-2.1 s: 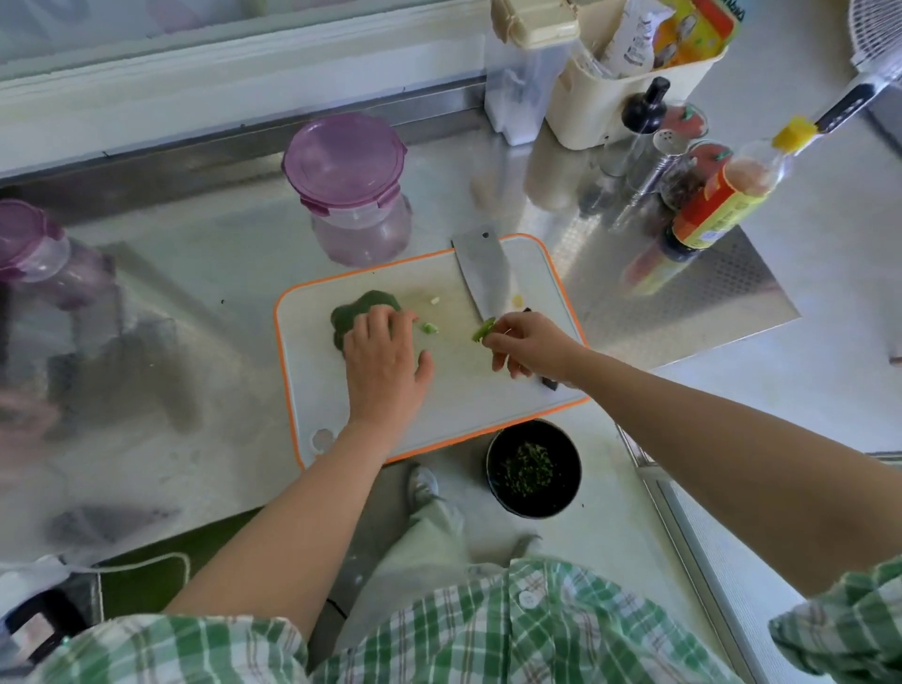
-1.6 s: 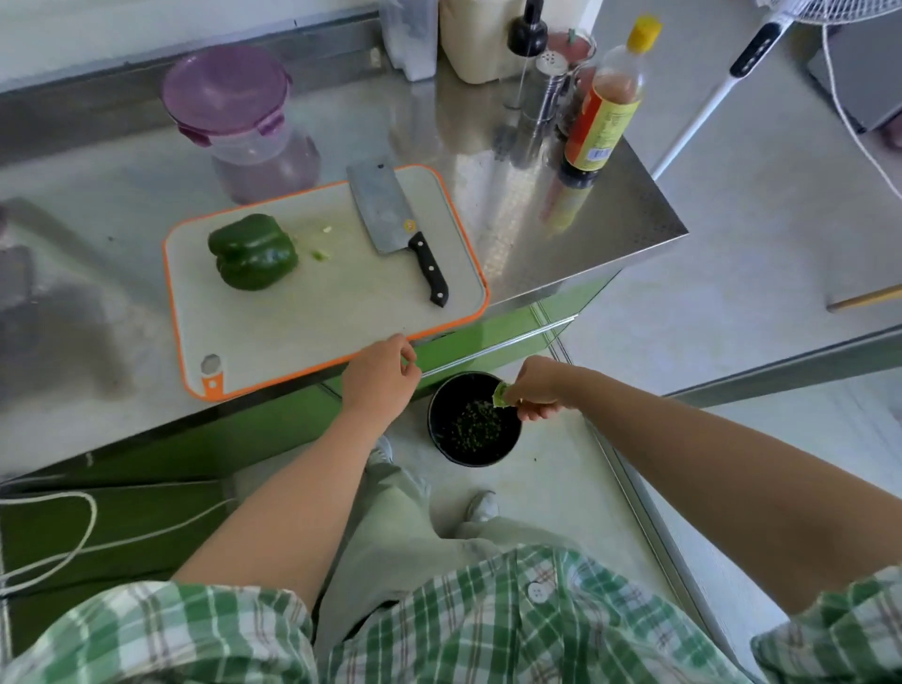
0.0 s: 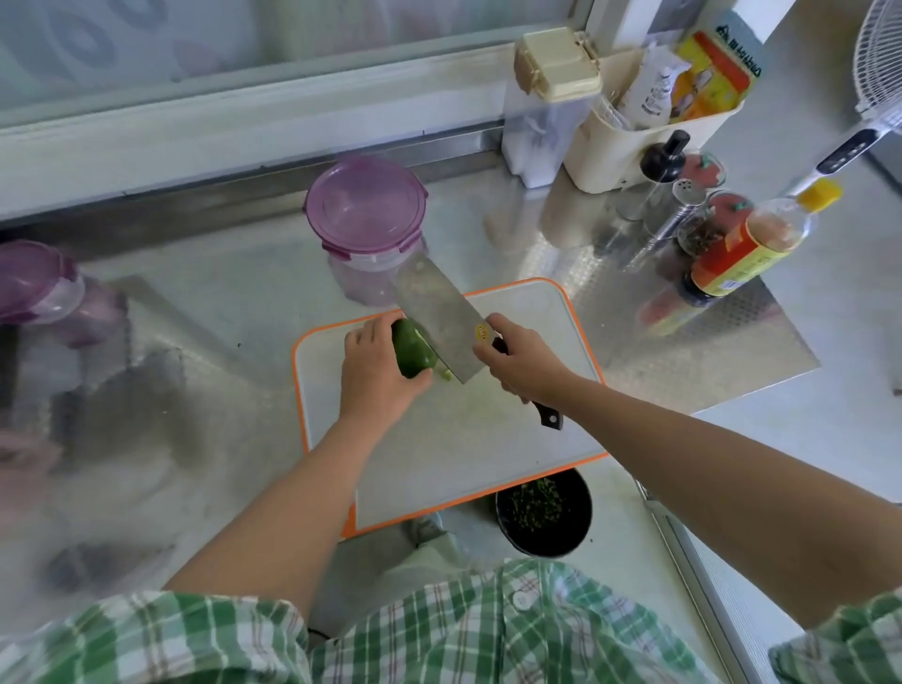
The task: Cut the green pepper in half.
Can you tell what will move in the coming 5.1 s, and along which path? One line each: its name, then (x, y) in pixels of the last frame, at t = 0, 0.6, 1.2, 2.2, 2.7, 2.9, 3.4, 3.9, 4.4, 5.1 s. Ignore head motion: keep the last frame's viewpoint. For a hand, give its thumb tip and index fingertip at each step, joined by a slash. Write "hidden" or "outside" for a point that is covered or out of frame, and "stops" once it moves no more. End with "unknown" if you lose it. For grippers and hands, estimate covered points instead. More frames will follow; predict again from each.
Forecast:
black-handled cleaver: (462, 334) (457, 317) (440, 320) (446, 329) (438, 327) (443, 339) (438, 338) (434, 349) (432, 353) (433, 360)
green bell pepper: (402, 348) (413, 339) (411, 346) (423, 346) (420, 343) (418, 344) (416, 340) (407, 340) (403, 340) (379, 361)
left hand: (427, 370)/(400, 319) (434, 362)/(401, 315) (412, 335)/(397, 326) (417, 336)/(409, 329) (417, 333)/(407, 327) (411, 331)/(403, 324) (402, 330)/(396, 321) (389, 334)/(384, 324) (386, 340)/(381, 331) (373, 351)/(376, 335)
right hand: (480, 344)/(482, 344) (478, 324)/(490, 337) (457, 332)/(472, 333) (464, 336)/(469, 336) (455, 341)/(454, 338) (460, 349)/(460, 344) (456, 357)/(455, 354) (458, 368)/(457, 363) (454, 371)/(453, 362) (458, 379)/(454, 360)

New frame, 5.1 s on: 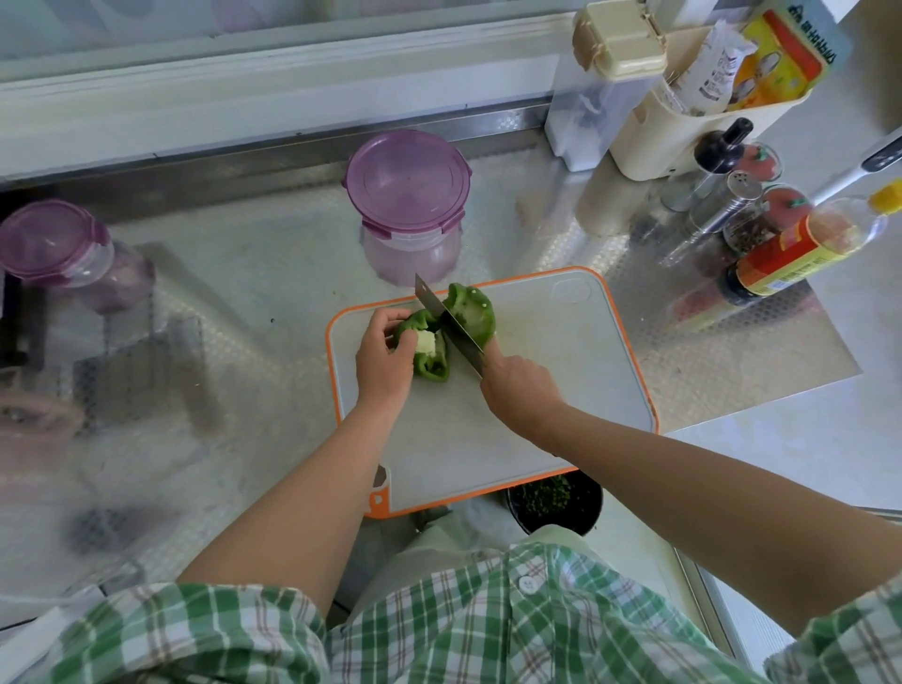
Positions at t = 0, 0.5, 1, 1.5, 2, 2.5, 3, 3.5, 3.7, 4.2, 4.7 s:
black-handled cleaver: (467, 346) (487, 350) (500, 317) (494, 336) (483, 326) (491, 344) (483, 339) (467, 330) (469, 334) (476, 341) (478, 339)
green bell pepper: (421, 346) (429, 346) (459, 350) (457, 355) stops
left hand: (414, 334)/(417, 318) (442, 354)/(414, 304) (460, 350)/(439, 322) (460, 353)/(445, 336) (454, 354)/(446, 333) (448, 349)/(447, 334) (446, 349)/(446, 332) (452, 347)/(447, 344) (453, 348)/(447, 345) (450, 348)/(447, 342) (441, 351)/(444, 342)
right hand: (497, 368)/(492, 348) (505, 362)/(515, 362) (517, 332)/(534, 339) (500, 345)/(519, 350) (496, 343)/(508, 346) (508, 356)/(516, 358) (504, 356)/(509, 355) (495, 354)/(490, 348) (499, 358)/(494, 351) stops

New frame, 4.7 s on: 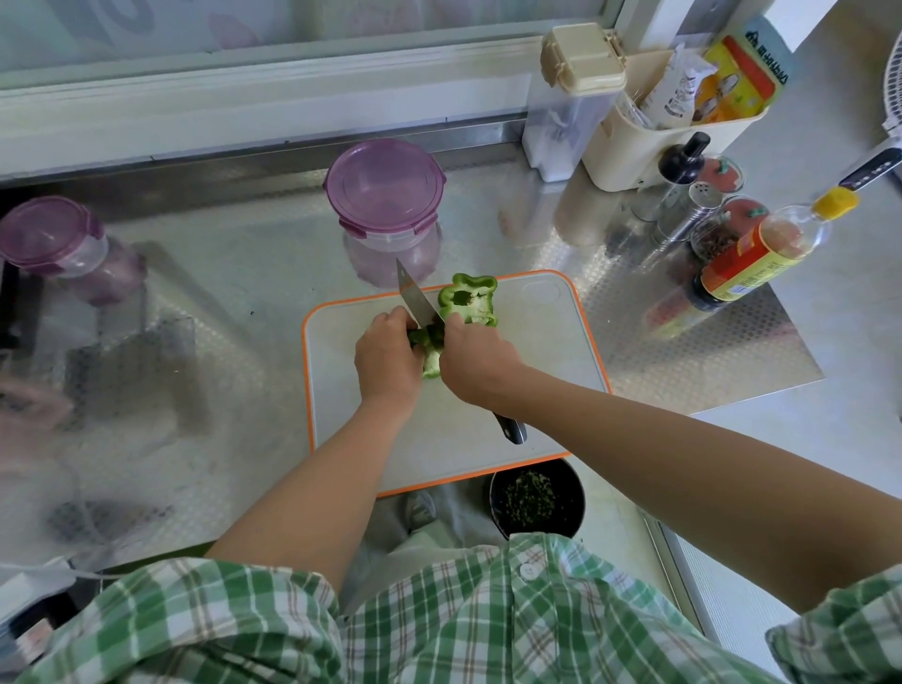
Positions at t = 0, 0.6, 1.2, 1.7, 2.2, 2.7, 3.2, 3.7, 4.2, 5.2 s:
black-handled cleaver: (437, 329) (441, 337) (439, 342) (433, 344) (400, 350) (399, 355) (425, 308) (533, 312) (533, 321) (523, 306)
green bell pepper: (421, 351) (421, 352) (411, 345) (406, 342) (374, 347) (366, 357) (362, 361) (344, 352) stops
green pepper half: (468, 299) (468, 299) (468, 299) (468, 299) (468, 299) (468, 299) (468, 299) (474, 299) (479, 317) (485, 307)
left hand: (407, 342)/(411, 334) (395, 348)/(400, 342) (386, 339)/(394, 331) (384, 340)/(389, 327) (353, 349)/(356, 336) (352, 346)/(346, 339) (357, 338)/(340, 322) (451, 289)/(465, 262) (474, 296)/(481, 283) (473, 298)/(462, 283)
right hand: (458, 346)/(456, 339) (461, 352)/(462, 346) (458, 355)/(460, 350) (460, 359)/(457, 353) (423, 369)/(421, 363) (421, 375)/(416, 356) (445, 330)/(458, 333) (539, 325)/(542, 330) (546, 331)/(546, 336) (551, 317)/(559, 322)

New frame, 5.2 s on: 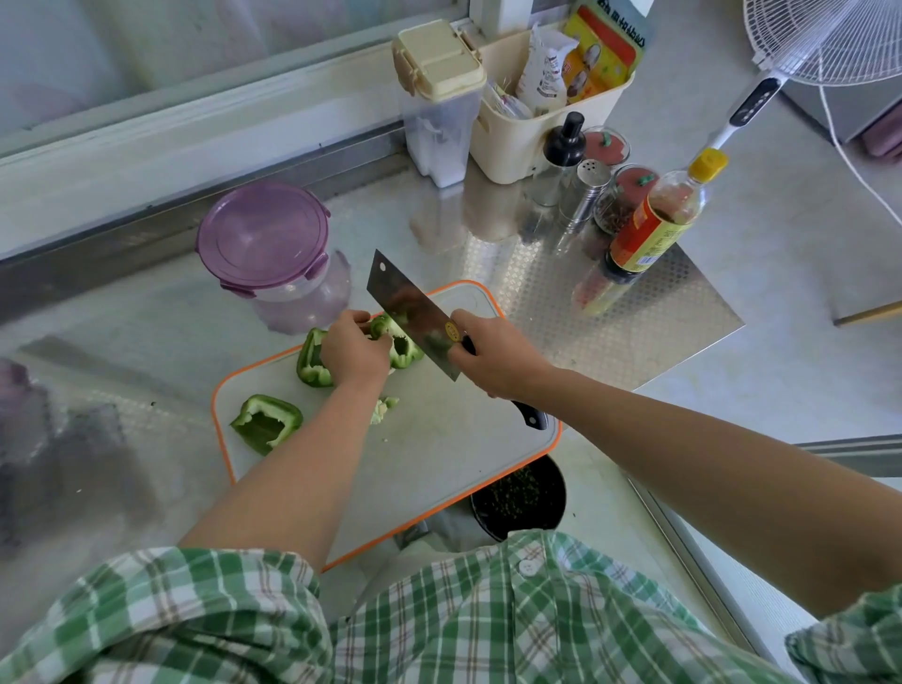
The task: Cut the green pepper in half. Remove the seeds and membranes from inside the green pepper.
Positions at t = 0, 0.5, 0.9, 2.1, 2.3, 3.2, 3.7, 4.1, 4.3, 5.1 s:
black-handled cleaver: (435, 331) (452, 313) (460, 317) (444, 340) stops
green pepper half: (396, 341) (409, 352) (388, 356) (470, 406) (515, 424) (603, 526) (579, 531) (564, 534) (551, 529) (545, 501)
left hand: (384, 333)/(370, 320) (394, 338)/(383, 337) (367, 341)/(369, 348) (472, 389)/(474, 394) (511, 424)/(520, 424) (587, 523)/(599, 530) (575, 531)/(566, 539) (554, 533)/(562, 532) (539, 531)/(543, 524) (531, 503)/(530, 492)
right hand: (460, 342)/(469, 345) (465, 324)/(478, 333) (488, 357)/(462, 322) (463, 401)/(479, 385) (507, 423)/(525, 404) (597, 521)/(608, 527) (592, 523)/(608, 530) (581, 523)/(584, 530) (568, 515)/(572, 523) (566, 480)/(556, 483)

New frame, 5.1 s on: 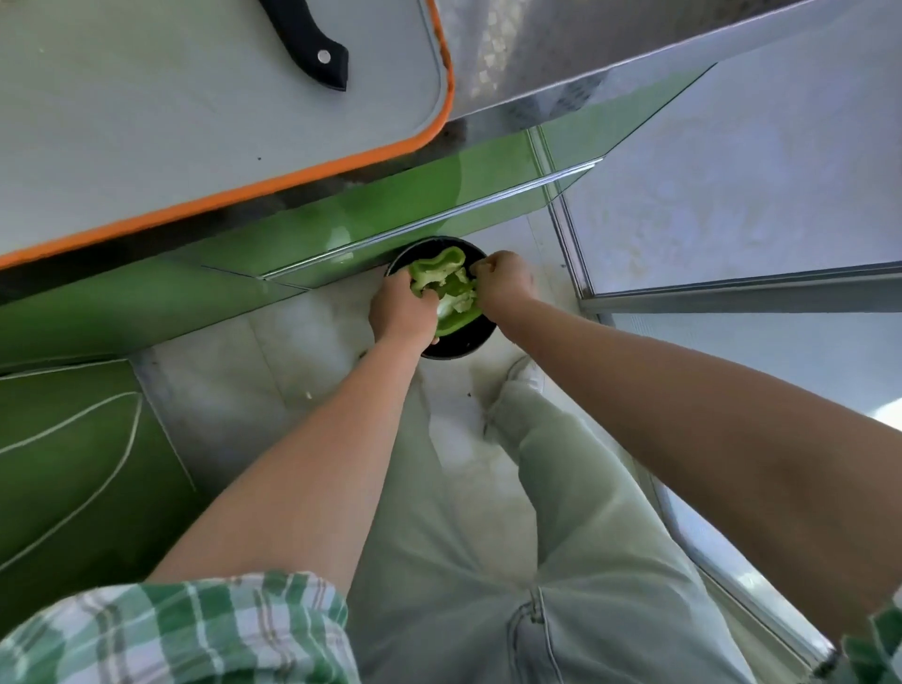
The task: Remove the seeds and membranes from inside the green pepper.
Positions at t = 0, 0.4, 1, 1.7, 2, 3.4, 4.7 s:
green pepper half: (444, 290) (444, 305) (443, 309) (442, 321) (435, 323) (449, 321) (421, 311)
left hand: (422, 290)/(428, 277) (417, 304)/(422, 294) (435, 311)/(438, 315) (433, 317)/(432, 315) (422, 319)/(420, 314) (422, 315)/(432, 319) (406, 290)/(399, 300)
right hand: (486, 271)/(472, 276) (491, 271)/(483, 271) (447, 301)/(453, 291) (464, 312)/(467, 308) (459, 313)/(462, 312) (446, 310)/(449, 299) (458, 290)/(457, 295)

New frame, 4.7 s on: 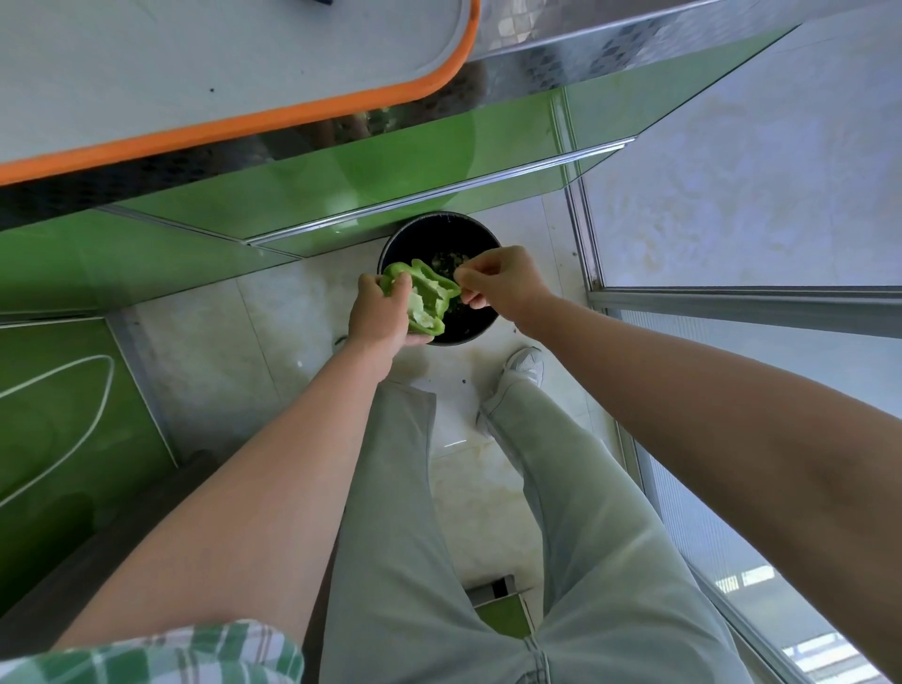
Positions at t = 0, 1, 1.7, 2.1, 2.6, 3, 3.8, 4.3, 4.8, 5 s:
left hand: (403, 272)/(395, 282) (427, 278)/(424, 287) (435, 266)/(428, 272) (426, 262)/(422, 269) (414, 263)/(413, 272) (430, 267)/(426, 279) (410, 273)/(442, 286) (413, 277)/(448, 294) (409, 274)/(435, 281) (409, 272)/(441, 274)
right hand: (461, 276)/(460, 281) (445, 301)/(453, 310) (448, 307)/(470, 302) (449, 301)/(453, 310) (467, 290)/(477, 297) (442, 295)/(462, 306) (413, 301)/(435, 313) (424, 301)/(438, 306) (441, 286)/(439, 291) (417, 315)/(452, 317)

